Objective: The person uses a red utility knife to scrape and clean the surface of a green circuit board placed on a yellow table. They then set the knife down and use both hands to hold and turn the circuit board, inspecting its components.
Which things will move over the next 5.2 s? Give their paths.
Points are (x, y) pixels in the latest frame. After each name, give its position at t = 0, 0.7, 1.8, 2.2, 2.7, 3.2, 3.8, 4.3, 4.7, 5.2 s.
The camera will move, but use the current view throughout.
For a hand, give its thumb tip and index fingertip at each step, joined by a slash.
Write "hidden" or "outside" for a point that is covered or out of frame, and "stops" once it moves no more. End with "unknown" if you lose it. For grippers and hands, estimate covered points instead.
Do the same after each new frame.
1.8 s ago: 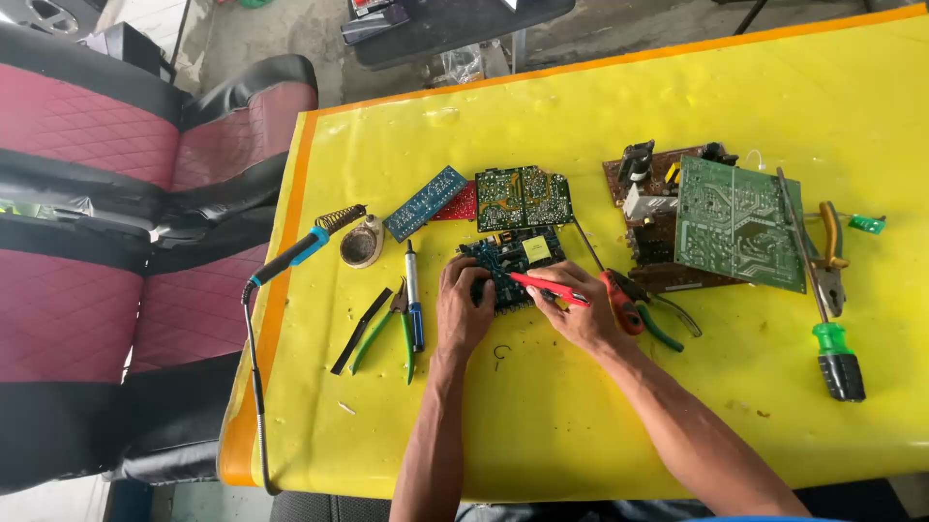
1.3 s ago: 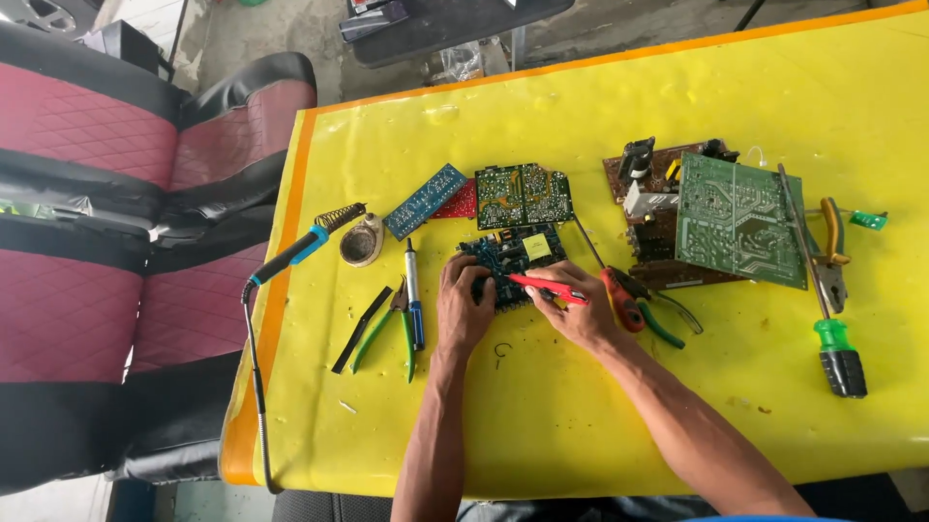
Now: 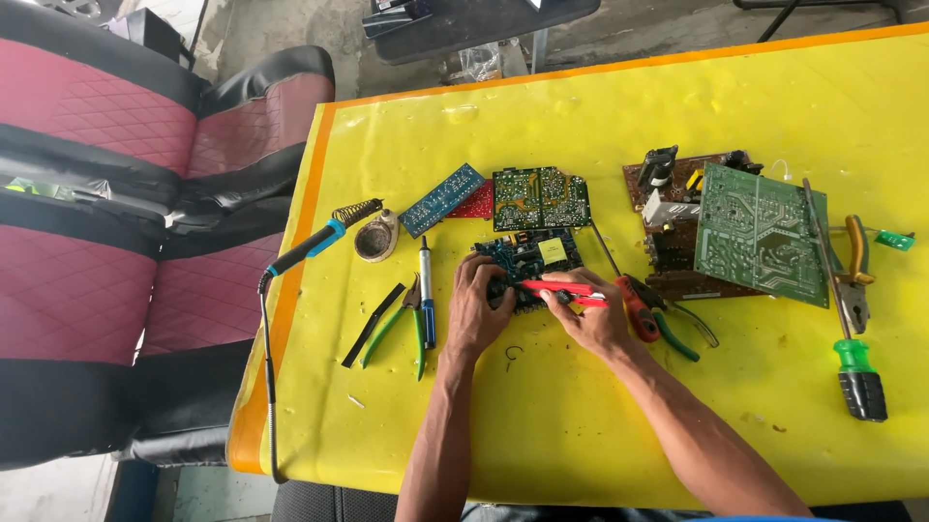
red utility knife: (560, 289) (565, 286) (548, 275) (543, 277) (547, 284) (550, 288) (567, 273) stops
left hand: (513, 292)/(503, 274) (512, 288)/(503, 277) (500, 281)/(495, 273) stops
right hand: (544, 292)/(544, 277) (548, 286)/(548, 268) (532, 278)/(527, 261) (531, 280)/(523, 263) (533, 287)/(527, 270) (535, 290)/(530, 275) (550, 273)/(547, 257) (559, 268)/(559, 253) (554, 271)/(554, 255) (554, 270)/(551, 251)

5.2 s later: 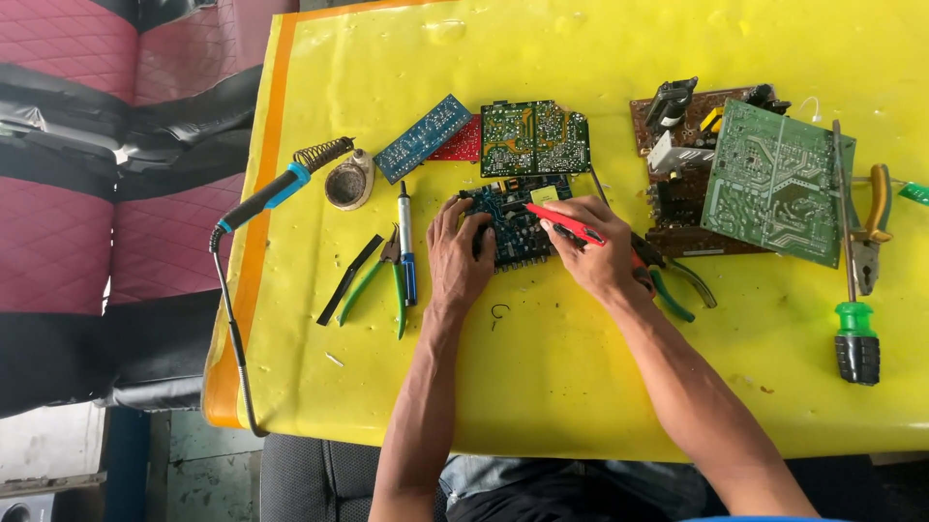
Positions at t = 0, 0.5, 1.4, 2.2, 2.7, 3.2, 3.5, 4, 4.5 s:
red utility knife: (565, 222) (558, 199) (552, 201) (558, 201) (556, 200) (559, 202) stops
right hand: (549, 223)/(547, 203) (540, 204)/(548, 184) (536, 212)/(542, 194) (536, 203)/(542, 184) (536, 203)/(543, 186) (542, 205)/(549, 188) (549, 209)/(555, 192) (549, 205)/(558, 187) (543, 208)/(551, 191)

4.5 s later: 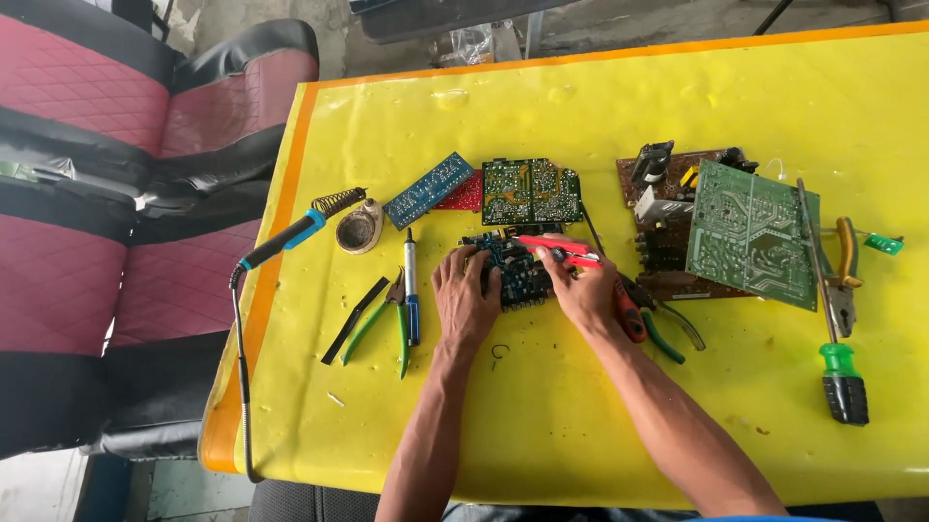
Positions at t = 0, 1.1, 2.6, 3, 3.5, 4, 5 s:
red utility knife: (559, 248) (556, 251) (555, 267) (560, 264) (568, 260) (578, 255) (595, 249)
left hand: (497, 271)/(489, 256) (498, 270)/(493, 262) (504, 279)/(498, 275) stops
right hand: (540, 252)/(547, 237) (542, 254)/(544, 236) (536, 271)/(538, 256) (541, 268)/(542, 254) (550, 265)/(554, 252) (561, 261)/(564, 245) (578, 257)/(579, 244)

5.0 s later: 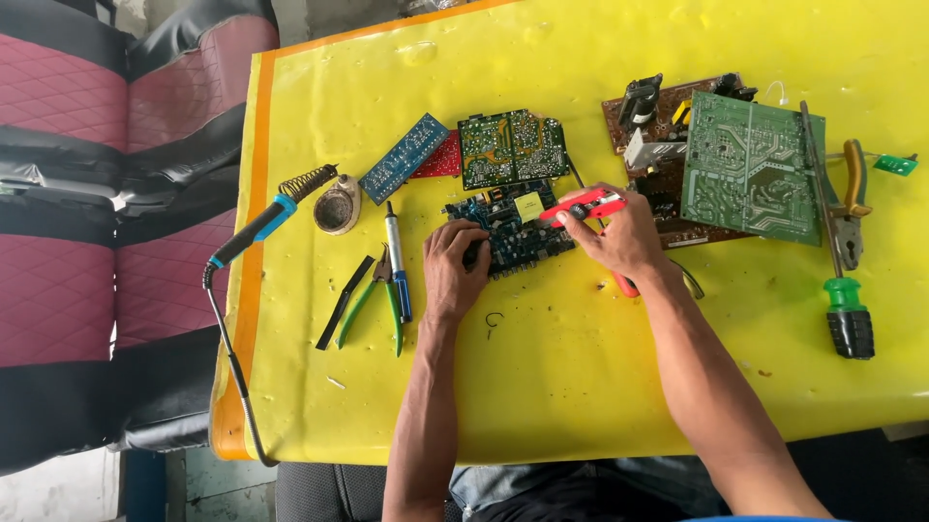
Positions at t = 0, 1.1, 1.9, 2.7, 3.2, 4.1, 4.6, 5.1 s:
red utility knife: (581, 204) (597, 204) (601, 200) (595, 204) (593, 195) (584, 195) (545, 232) (553, 218)
right hand: (563, 215)/(565, 201) (579, 211)/(579, 201) (581, 207)/(582, 197) (577, 212)/(577, 203) (579, 198)/(578, 181) (569, 199)/(572, 184) (534, 232)/(527, 216) (539, 225)/(536, 207)

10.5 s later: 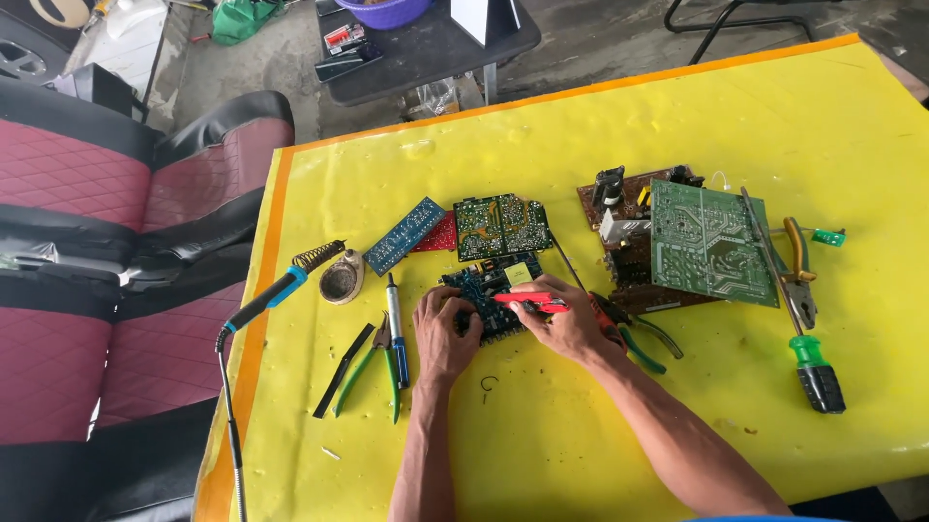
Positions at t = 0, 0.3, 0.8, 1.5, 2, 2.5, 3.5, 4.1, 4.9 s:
red utility knife: (530, 299) (528, 301) (527, 306) (527, 302) (527, 308) stops
right hand: (512, 305)/(510, 290) (510, 306)/(508, 293) (508, 313)/(504, 299) (512, 309)/(509, 293) (508, 314)/(505, 299) (506, 315)/(503, 301) (503, 318)/(496, 304) (504, 322)/(498, 306) (507, 316)/(504, 301)

